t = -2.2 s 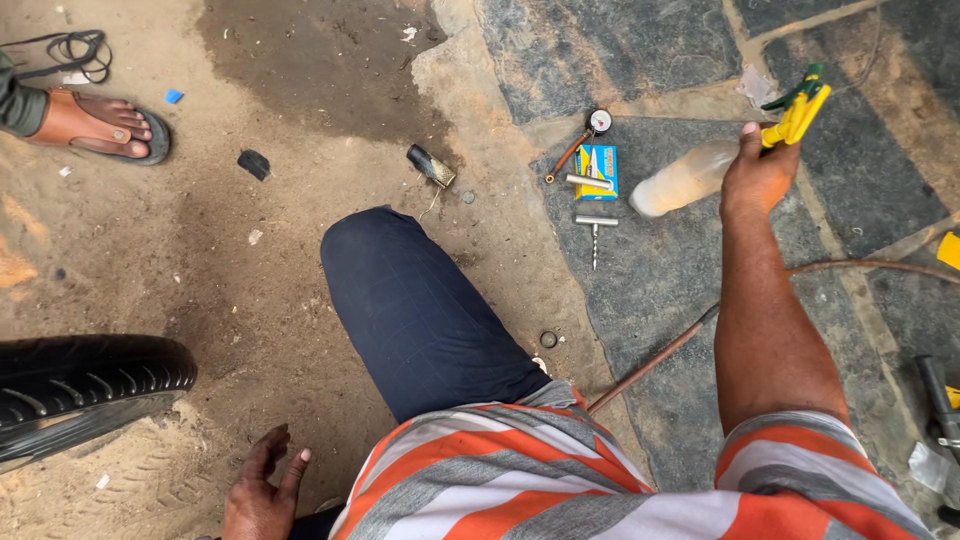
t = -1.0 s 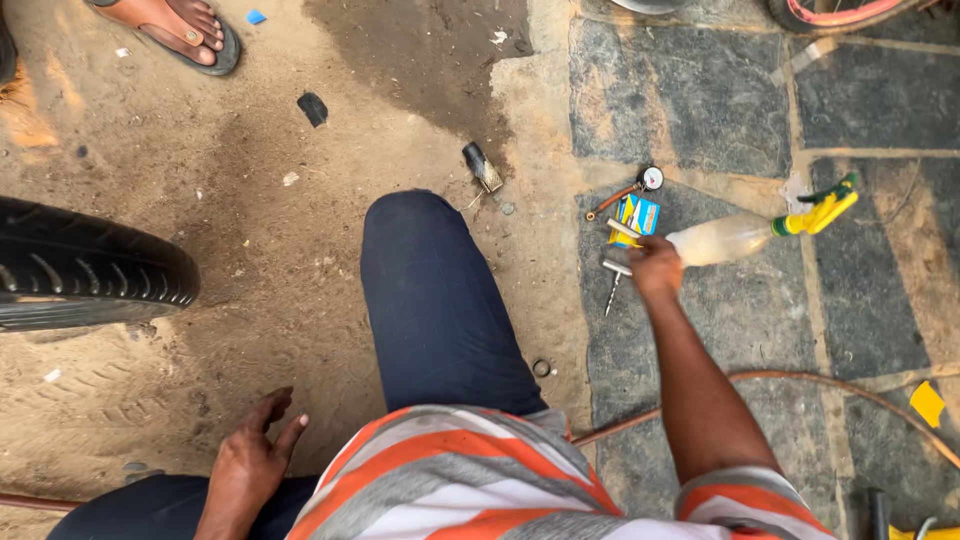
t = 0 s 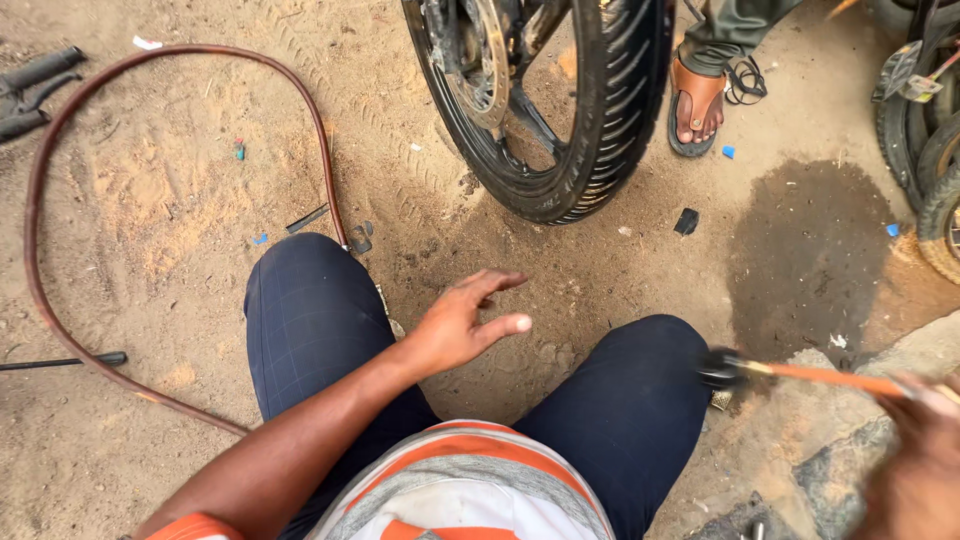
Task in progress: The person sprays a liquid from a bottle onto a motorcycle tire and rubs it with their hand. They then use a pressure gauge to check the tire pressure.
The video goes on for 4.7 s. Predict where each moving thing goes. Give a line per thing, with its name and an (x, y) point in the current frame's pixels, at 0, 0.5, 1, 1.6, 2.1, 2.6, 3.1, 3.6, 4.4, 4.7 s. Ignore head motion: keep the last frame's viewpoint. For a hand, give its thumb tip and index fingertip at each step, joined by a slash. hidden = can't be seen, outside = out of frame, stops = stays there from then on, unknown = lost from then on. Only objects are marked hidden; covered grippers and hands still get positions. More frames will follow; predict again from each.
pressure gauge with orange tube: (672, 436) (465, 249) (448, 245) (482, 170) (494, 162) (483, 163) (478, 160) (466, 243) (508, 353) (498, 350)
reddish-brown air hose with brass nozzle: (82, 90) (82, 90) (82, 90) (82, 90) (82, 90) (82, 90) (82, 90) (82, 90) (157, 44) (250, 62)
left hand: (517, 323)/(517, 282) (433, 277)/(429, 256) (432, 229)/(448, 234) (465, 155)/(479, 163) (473, 145)/(488, 153) (461, 143)/(479, 155) (455, 145)/(475, 155) (454, 185)/(454, 184) (362, 256)/(369, 245) (454, 203)/(467, 192)

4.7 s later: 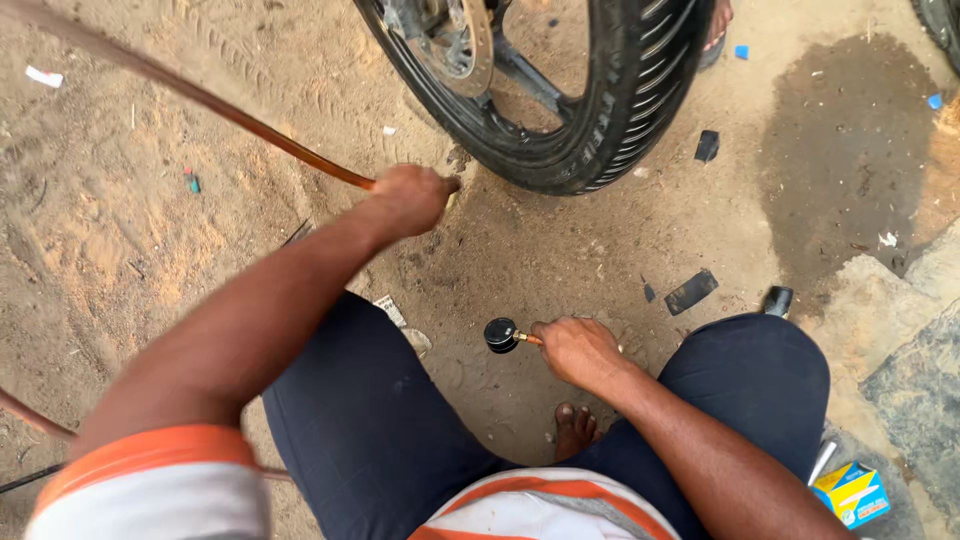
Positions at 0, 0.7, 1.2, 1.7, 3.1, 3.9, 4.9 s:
pressure gauge with orange tube: (521, 336) (534, 341) (536, 353) (536, 355) (530, 362) stops
reddish-brown air hose with brass nozzle: (165, 78) (198, 126) (196, 100) (185, 91) (176, 97) (191, 83) (194, 82)
left hand: (444, 189)/(456, 172) (490, 127)/(495, 95) (493, 125)/(491, 92) (487, 131)/(492, 96) (477, 140)/(472, 120) (483, 133)/(471, 123) (484, 133)/(471, 121)
right hand: (546, 346)/(542, 343) (561, 356)/(553, 347) (564, 371)/(557, 361) (562, 371)/(556, 362) (557, 382)/(554, 372) (556, 384)/(547, 366) (557, 387)/(545, 368)

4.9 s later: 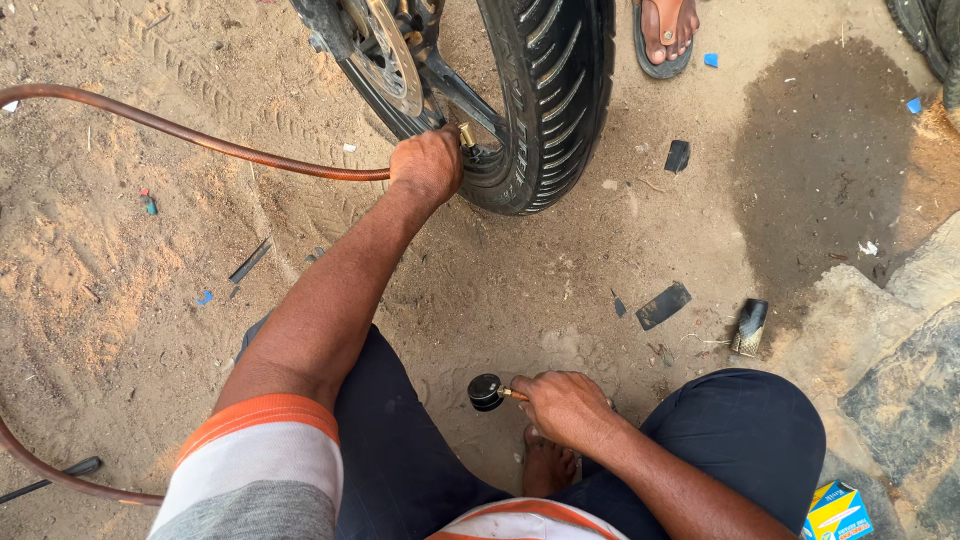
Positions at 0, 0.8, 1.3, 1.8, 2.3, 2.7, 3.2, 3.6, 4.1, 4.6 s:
reddish-brown air hose with brass nozzle: (150, 120) (153, 119) (165, 133) (160, 124) stops

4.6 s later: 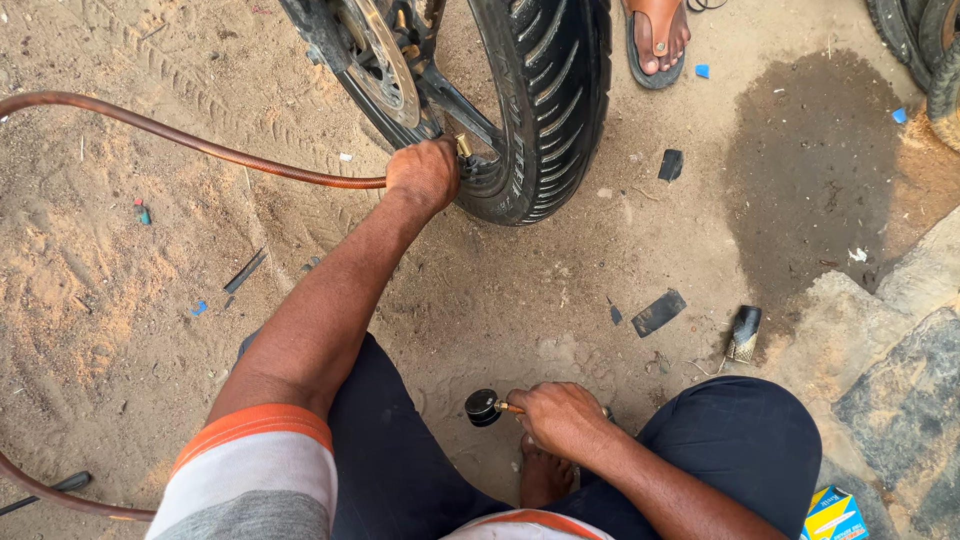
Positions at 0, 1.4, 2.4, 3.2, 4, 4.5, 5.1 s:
pressure gauge with orange tube: (502, 405) (504, 407) (494, 388) (359, 168) (348, 162) (355, 166) (492, 318)
reddish-brown air hose with brass nozzle: (150, 126) (157, 123) (54, 96) outside stops
left hand: (443, 167)/(432, 160) (444, 164)/(433, 157) (418, 217)/(418, 199) (359, 172)/(373, 165) (337, 126)/(370, 154) (334, 136)/(370, 156) (427, 222)/(424, 217)
right hand: (527, 419)/(516, 404) (527, 421)/(516, 406) (514, 396)/(510, 385) (440, 247)/(448, 210) (448, 159)/(450, 135) (449, 168)/(448, 129) (520, 320)/(522, 313)

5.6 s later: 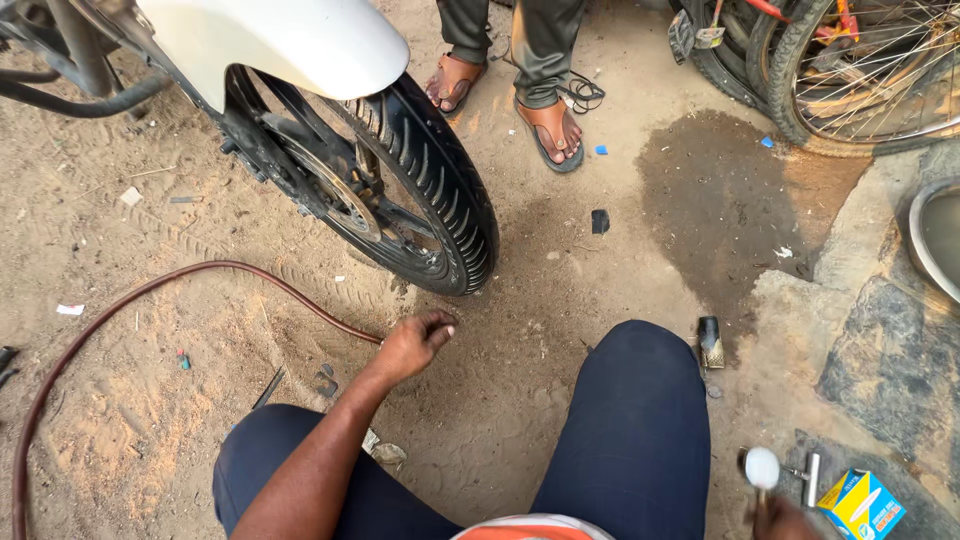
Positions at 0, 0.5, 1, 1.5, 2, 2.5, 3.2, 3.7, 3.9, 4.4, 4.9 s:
spray bottle with yellow and green trigger: hidden outside outside outside (831, 372) (542, 313) (522, 297) (527, 292) (532, 293) (551, 333) (598, 322)
pressure gauge with orange tube: (761, 488) outside outside outside hidden hidden hidden hidden hidden hidden hidden
left hand: (452, 331)/(453, 325) (447, 321)/(453, 313) (329, 309)/(339, 262) (330, 290)/(335, 274) (495, 404)/(484, 358) (581, 360)/(507, 328) (561, 336)/(482, 295) (573, 330)/(502, 299) (573, 335)/(494, 298) (590, 370)/(520, 329) (619, 402)/(564, 349)
right hand: (758, 473)/(769, 484) (753, 535)/outside outside (957, 522)/outside (810, 332)/(834, 315) (515, 289)/(504, 237) (478, 236)/(479, 222) (479, 224)/(476, 216) (479, 230)/(485, 225) (497, 288)/(504, 273) (565, 267)/(557, 247)

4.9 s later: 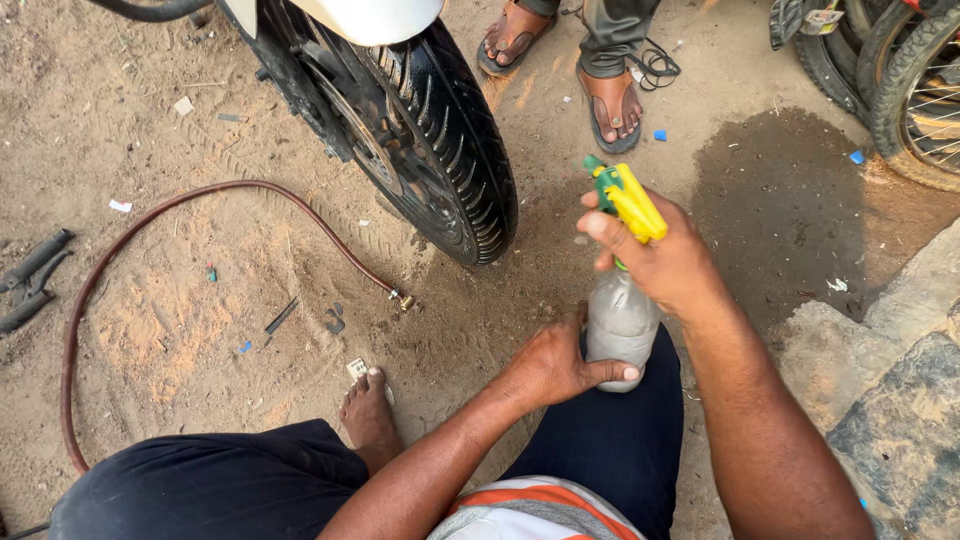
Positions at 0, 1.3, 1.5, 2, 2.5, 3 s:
spray bottle with yellow and green trigger: (622, 293) (534, 375) (532, 373) (555, 343) (562, 337) (554, 331)
left hand: (627, 380)/(587, 316) (437, 338)/(424, 302) (438, 340)/(425, 303) (462, 326)/(458, 286) (489, 267)/(480, 245) (518, 241)/(497, 223)
right hand: (591, 222)/(591, 202) (527, 298)/(522, 303) (529, 293)/(523, 300) (622, 263)/(608, 267) (608, 257)/(597, 261) (583, 245)/(574, 251)

